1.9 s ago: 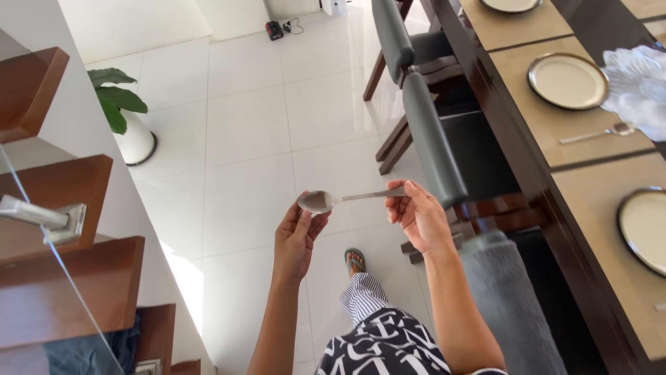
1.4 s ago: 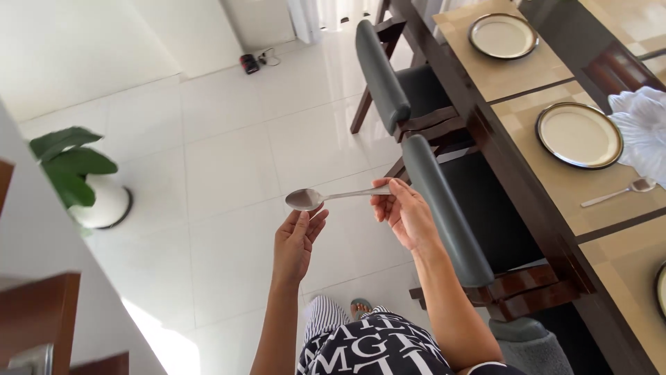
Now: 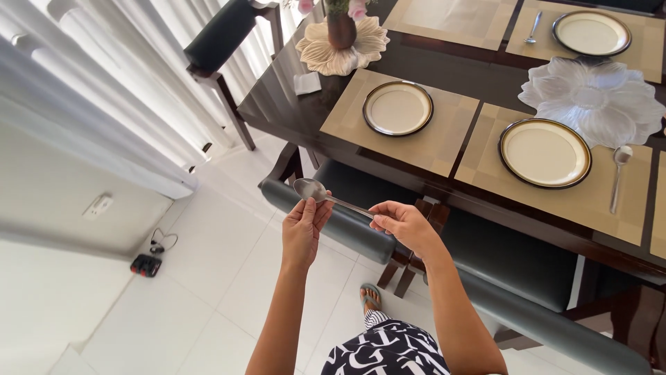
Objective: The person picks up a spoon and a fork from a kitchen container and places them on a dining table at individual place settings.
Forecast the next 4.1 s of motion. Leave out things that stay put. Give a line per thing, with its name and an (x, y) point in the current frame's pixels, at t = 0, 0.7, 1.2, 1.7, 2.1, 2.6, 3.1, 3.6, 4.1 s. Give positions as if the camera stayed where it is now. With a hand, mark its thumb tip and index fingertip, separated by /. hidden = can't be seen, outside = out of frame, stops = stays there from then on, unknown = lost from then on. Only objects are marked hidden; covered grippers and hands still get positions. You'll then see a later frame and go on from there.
silver metal spoon: (336, 201) (381, 123) (431, 105) (447, 123) (450, 124) (450, 120) (451, 119) (451, 111) (450, 111)
left hand: (309, 199)/(322, 192) (365, 109)/(374, 106) (374, 94)/(378, 95) (366, 112)/(366, 119) (370, 113)/(368, 119) (371, 112)/(371, 116) stops
right hand: (377, 217)/(370, 215) (391, 147)/(389, 148) (427, 123)/(426, 124) (440, 136)/(441, 138) (446, 138)/(448, 140) (444, 134)/(449, 136) (444, 132)/(449, 135) (425, 117)/(427, 123) (439, 126)/(451, 122)

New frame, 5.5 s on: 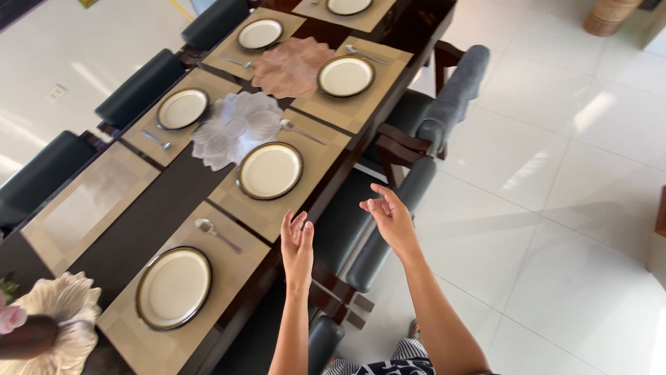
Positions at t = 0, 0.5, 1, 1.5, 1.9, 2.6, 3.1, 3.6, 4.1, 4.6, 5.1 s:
left hand: (308, 224)/(290, 211) (425, 214)/(403, 199) (490, 193)/(468, 177) (520, 161)/(511, 168) (568, 98)/(562, 101) (584, 26)/(582, 25) outside outside outside outside outside
right hand: (370, 200)/(372, 187) (500, 202)/(493, 189) (571, 187)/(562, 175) (604, 162)/(594, 153) (647, 100)/(640, 97) (665, 20)/(658, 22) outside outside outside outside outside

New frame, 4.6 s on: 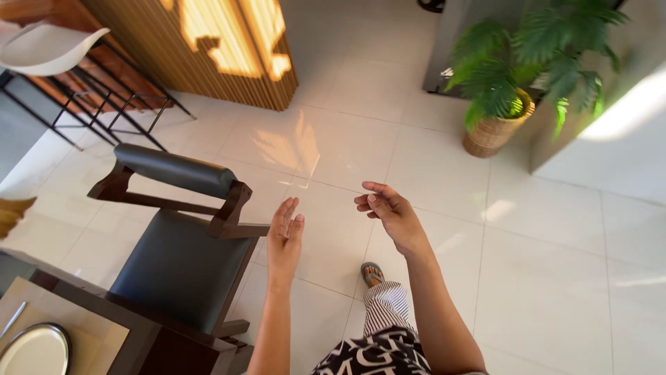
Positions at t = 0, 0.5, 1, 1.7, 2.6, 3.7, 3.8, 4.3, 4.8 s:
left hand: (301, 216)/(291, 199) (287, 134)/(275, 128) (244, 90)/(234, 82) (164, 47)/(156, 48) (83, 35)/(73, 43) outside outside outside outside
right hand: (372, 196)/(365, 185) (342, 94)/(333, 90) (288, 53)/(281, 54) (202, 20)/(198, 24) outside/(99, 7) outside outside outside outside

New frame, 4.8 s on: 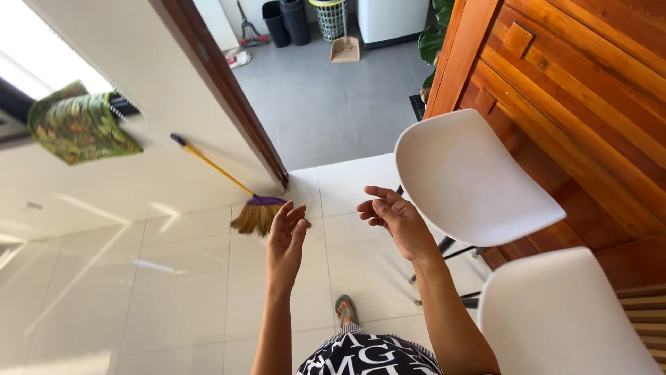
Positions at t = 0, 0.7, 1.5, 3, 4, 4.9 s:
left hand: (302, 222)/(293, 203) (255, 105)/(252, 96) (280, 9)/(279, 5) outside outside outside
right hand: (376, 202)/(365, 193) (314, 83)/(309, 81) outside outside outside outside

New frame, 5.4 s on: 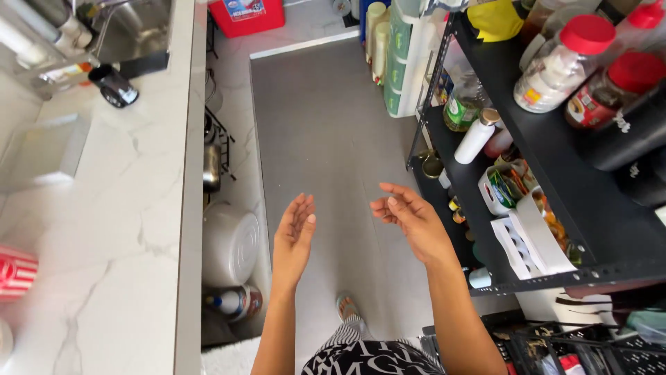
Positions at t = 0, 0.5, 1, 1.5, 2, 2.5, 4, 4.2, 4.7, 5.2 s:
left hand: (312, 218)/(302, 197) (307, 123)/(301, 112) (321, 26)/(313, 20) outside outside outside outside outside outside outside
right hand: (393, 200)/(382, 188) (385, 112)/(379, 108) (384, 3)/(376, 2) outside outside outside outside outside outside outside

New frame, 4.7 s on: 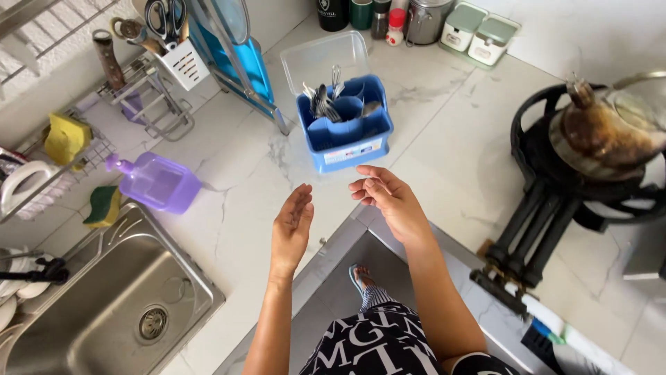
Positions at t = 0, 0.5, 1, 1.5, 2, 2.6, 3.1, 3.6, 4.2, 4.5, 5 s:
silver metal fork: hidden hidden hidden hidden (324, 82) (312, 85) (313, 114) (273, 145) (199, 271) outside outside
left hand: (310, 206)/(305, 186) (314, 113)/(306, 93) (319, 98)/(314, 98) (311, 77)/(309, 64) (314, 76)/(314, 71) (265, 80)/(264, 75) (263, 129)/(264, 123) (229, 183)/(224, 170) (167, 345)/(153, 335) outside outside
right hand: (368, 181)/(358, 170) (359, 110)/(350, 106) (349, 101)/(340, 100) (356, 95)/(346, 94) (361, 94)/(351, 94) (355, 101)/(354, 92) (365, 96)/(358, 98) (320, 112)/(311, 116) (233, 208)/(225, 216) (193, 305)/(184, 316) outside

